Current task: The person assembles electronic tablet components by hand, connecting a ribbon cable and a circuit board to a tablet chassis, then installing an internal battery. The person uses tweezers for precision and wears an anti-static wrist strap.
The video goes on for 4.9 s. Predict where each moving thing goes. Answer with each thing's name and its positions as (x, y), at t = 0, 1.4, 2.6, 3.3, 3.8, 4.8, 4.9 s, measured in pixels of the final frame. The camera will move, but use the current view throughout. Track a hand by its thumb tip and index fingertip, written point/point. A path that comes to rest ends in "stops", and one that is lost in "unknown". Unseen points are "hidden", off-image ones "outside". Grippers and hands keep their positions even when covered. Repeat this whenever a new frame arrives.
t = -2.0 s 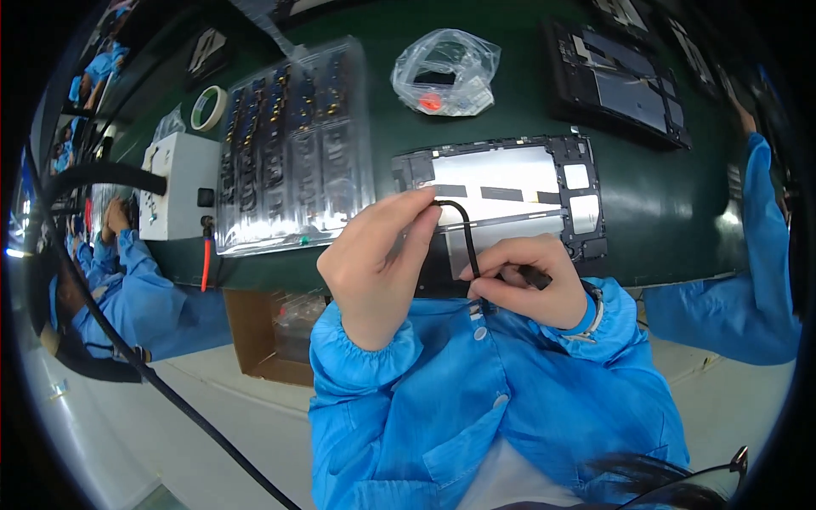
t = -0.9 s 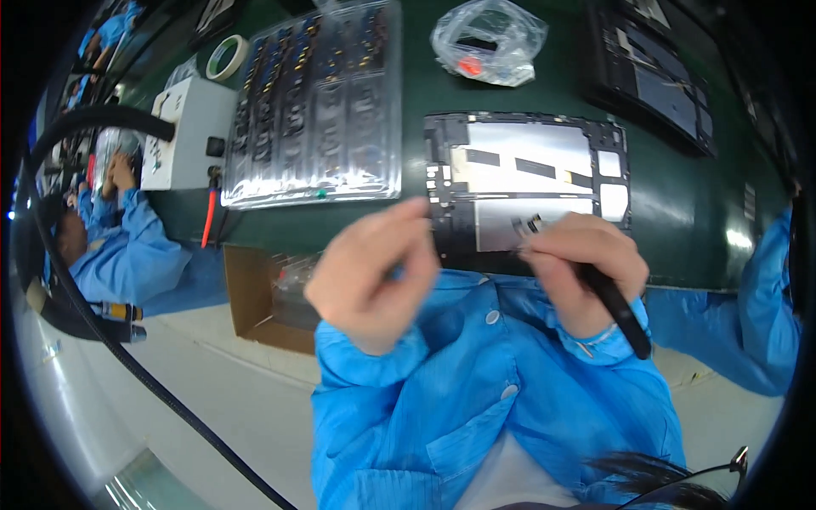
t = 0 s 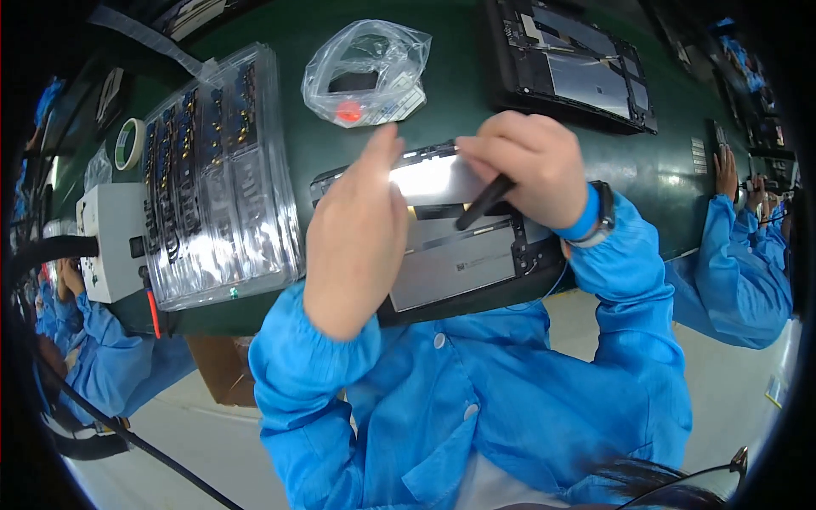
black tweezers: (486, 200) (581, 166) (507, 178) (461, 192) (505, 196) (583, 207) (576, 222)
tablet chassis: (436, 227) (448, 215) (443, 227) (448, 256) (582, 233) (449, 224) (448, 221)
black ribbon cable with small circuit board: (456, 149) (496, 163) (481, 168) stops
black foam pad: (542, 283) (542, 283) (542, 283) (542, 283) (542, 283) (542, 283) (482, 298)
left hand: (383, 200)/(387, 141) (413, 224)/(433, 176) (475, 351)/(503, 325) (460, 334)/(455, 291) (540, 329)/(625, 312) (370, 346)/(364, 309) (359, 334)/(344, 295)
right hand: (484, 167)/(473, 146) (540, 157)/(540, 136) (505, 163)/(482, 136) (485, 185)/(455, 169) (612, 141)/(607, 88) (564, 213)/(563, 167) (564, 230)/(569, 189)

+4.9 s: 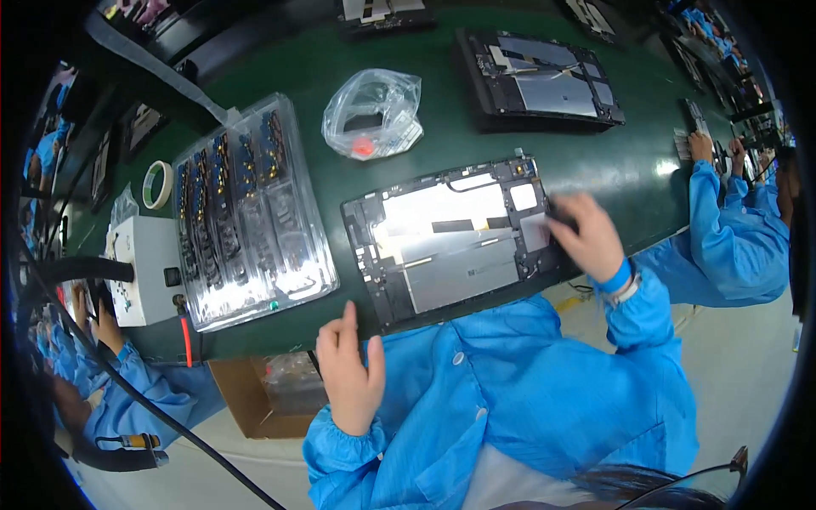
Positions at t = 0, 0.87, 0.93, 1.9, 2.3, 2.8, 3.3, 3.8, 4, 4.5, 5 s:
black tweezers: (561, 217) hidden hidden (674, 137) (636, 153) (546, 221) (393, 108) (400, 115) (396, 117) (427, 90) (343, 384)
tablet chassis: (450, 238) (472, 2) (475, 8) (442, 15) stops
tablet chassis: (386, 13) (386, 13) (386, 13) outside (478, 152) (444, 235) (438, 240) stops
black foam pad: (491, 298) (480, 30) (481, 35) (460, 29) (460, 29) (460, 29) hidden hidden hidden hidden hidden
black foam pad: hidden hidden hidden hidden (591, 218) (491, 303) hidden hidden hidden hidden hidden
left hand: (385, 345)/(368, 312) (419, 25)/(396, 28) (429, 29)/(404, 32) (314, 13)/(321, 13) (270, 259)/(288, 223) (387, 267)/(339, 237) (410, 182)/(374, 147) (405, 186)/(376, 152) (405, 186)/(376, 152) (396, 189)/(366, 147) (291, 421)/(297, 377)
right hand: (551, 226)/(548, 190) (530, 10)/(530, 15) (528, 17)/(531, 20) (644, 143)/(629, 117) (629, 149)/(590, 117) (547, 219)/(541, 193) (370, 126)/(364, 115) (378, 133)/(371, 119) (374, 135)/(367, 123) (398, 106)/(388, 97) (343, 377)/(322, 390)

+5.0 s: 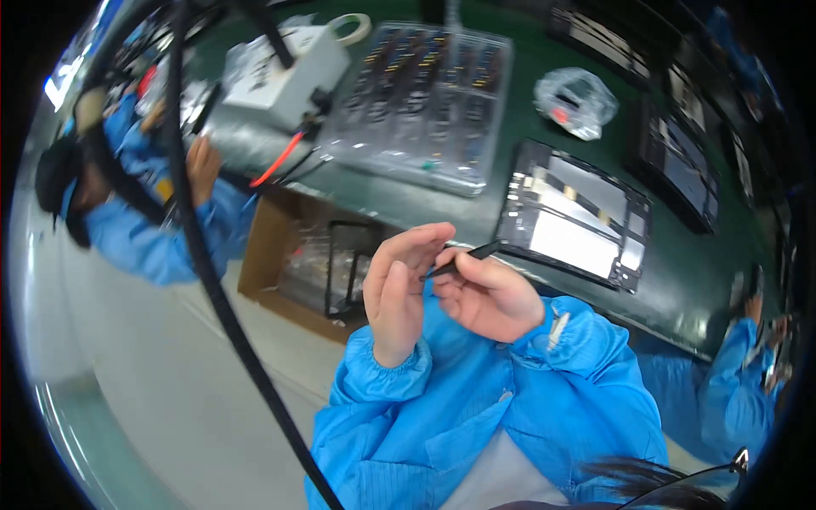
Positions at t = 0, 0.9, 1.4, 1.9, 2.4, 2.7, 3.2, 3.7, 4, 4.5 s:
black tweezers: (464, 259) (387, 231) (630, 182) (630, 193) (632, 192) (628, 188) (645, 195) (705, 272) (688, 275) (680, 278)
left hand: (391, 260)/(426, 226) (260, 257)/(266, 219) (585, 177)/(592, 157) (576, 196)/(589, 173) (575, 182)/(581, 146) (571, 179)/(581, 144) (541, 197)/(563, 165) (410, 62)/(415, 57) (412, 58)/(415, 51) (408, 58)/(407, 51)
right hand: (469, 252)/(438, 254) (364, 229)/(344, 224) (612, 183)/(609, 172) (609, 188)/(608, 177) (610, 187)/(609, 175) (608, 183)/(607, 171) (628, 192)/(625, 181) (691, 262)/(680, 260) (671, 265)/(658, 263) (662, 269)/(651, 267)

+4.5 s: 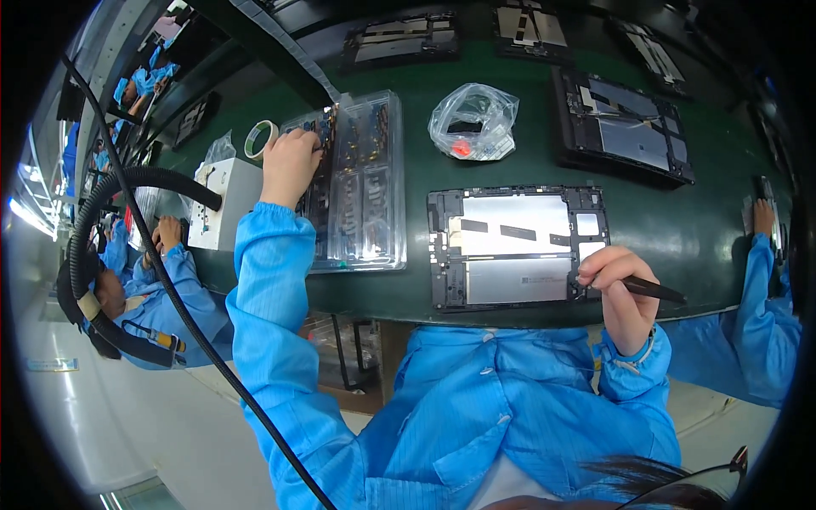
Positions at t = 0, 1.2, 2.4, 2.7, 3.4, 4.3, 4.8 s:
black tweezers: (637, 287) (525, 315) (522, 311) (534, 288) (544, 322) (571, 320) (646, 234)
black ribbon cable with small circuit board: (319, 143) (490, 240) (456, 279) (486, 271) (480, 270) (507, 288) (595, 204)
left hand: (315, 151)/(312, 145) (464, 279)/(471, 259) (417, 276)/(405, 252) (457, 263)/(457, 248) (472, 272)/(468, 257) (340, 270)/(343, 258) (490, 229)/(496, 176)
right hand: (611, 284)/(595, 287) (491, 290)/(482, 265) (483, 323)/(467, 306) (491, 291)/(480, 266) (486, 293)/(488, 272) (513, 296)/(512, 279) (616, 221)/(614, 209)

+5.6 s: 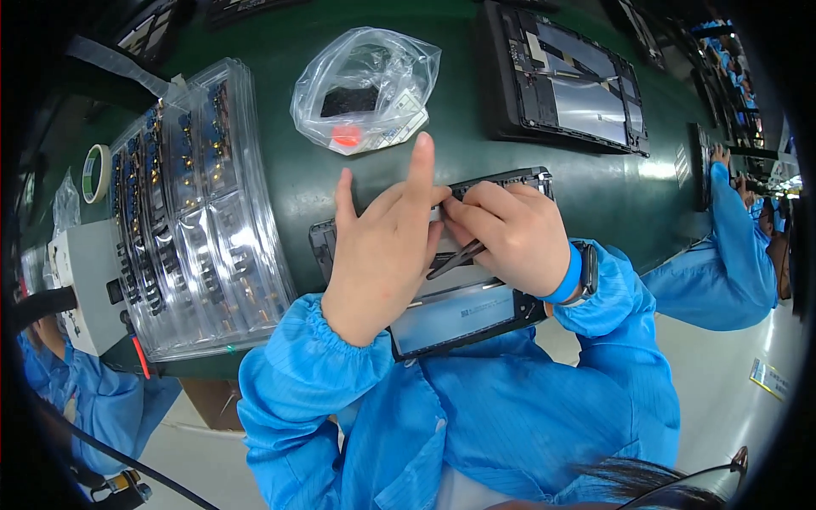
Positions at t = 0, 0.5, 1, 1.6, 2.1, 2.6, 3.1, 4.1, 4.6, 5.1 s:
black tweezers: (456, 259) (560, 272) (588, 212) (579, 200) (589, 188) (472, 228) (462, 232) (467, 221) (469, 216) (551, 234)
tablet chassis: (433, 265) (455, 257) (458, 256) (462, 251) (462, 255) (433, 273) (441, 289) (602, 314) (434, 265) (432, 269)
black ribbon cable with small circuit board: (442, 207) (494, 220) (499, 205) (497, 205) (506, 198) hidden hidden hidden hidden (465, 199)
black foam pad: hidden hidden hidden hidden hidden (527, 312) (527, 312) (527, 312) (527, 312) (474, 331)
left hand: (429, 226)/(425, 139) (412, 244)/(455, 183) (405, 248)/(437, 213) (415, 257)/(431, 227) (446, 252)/(446, 227) (457, 372)/(471, 336) (448, 356)/(459, 327) (552, 366)/(600, 360) (473, 332)/(473, 296) (345, 361)/(333, 333)
right hand: (468, 227)/(458, 205) (538, 252)/(540, 226) (546, 198)/(543, 175) (541, 206)/(548, 171) (551, 197)/(566, 153) (483, 218)/(458, 193) (476, 223)/(445, 205) (654, 228)/(675, 190) (484, 213)/(446, 183) (537, 225)/(535, 184)

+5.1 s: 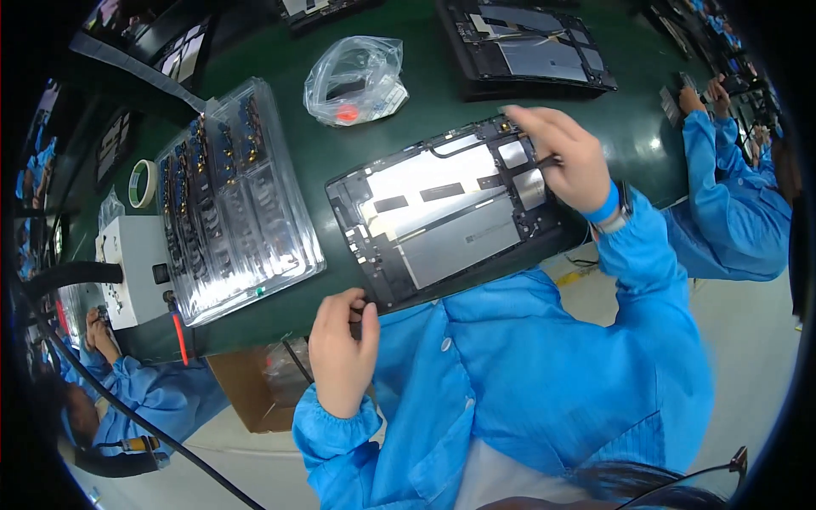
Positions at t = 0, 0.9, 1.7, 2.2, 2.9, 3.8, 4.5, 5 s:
black tweezers: (538, 164) (605, 127) (593, 148) (592, 148) (594, 131) (584, 191) (396, 76) (396, 79)
tablet chassis: (440, 213) outside (383, 2) (372, 2) stops
tablet chassis: (325, 9) (325, 9) (325, 9) (325, 9) outside (444, 197) (446, 207) (446, 207)
black foam pad: (491, 270) (407, 6) (408, 12) (395, 12) (395, 12) (395, 12) hidden hidden
left hand: (371, 310)/(359, 284) (261, 16)/(260, 20) outside/(318, 8) (283, 37)/(290, 54) (215, 34)/(233, 24) (408, 218)/(353, 174) (418, 149)/(395, 114) (420, 147)/(396, 114)
right hand: (525, 161)/(509, 123) (576, 110)/(570, 83) (563, 130)/(548, 113) (560, 131)/(548, 114) (570, 114)/(557, 101) (565, 177)/(552, 155) (378, 93)/(368, 81) (376, 96)/(371, 87)

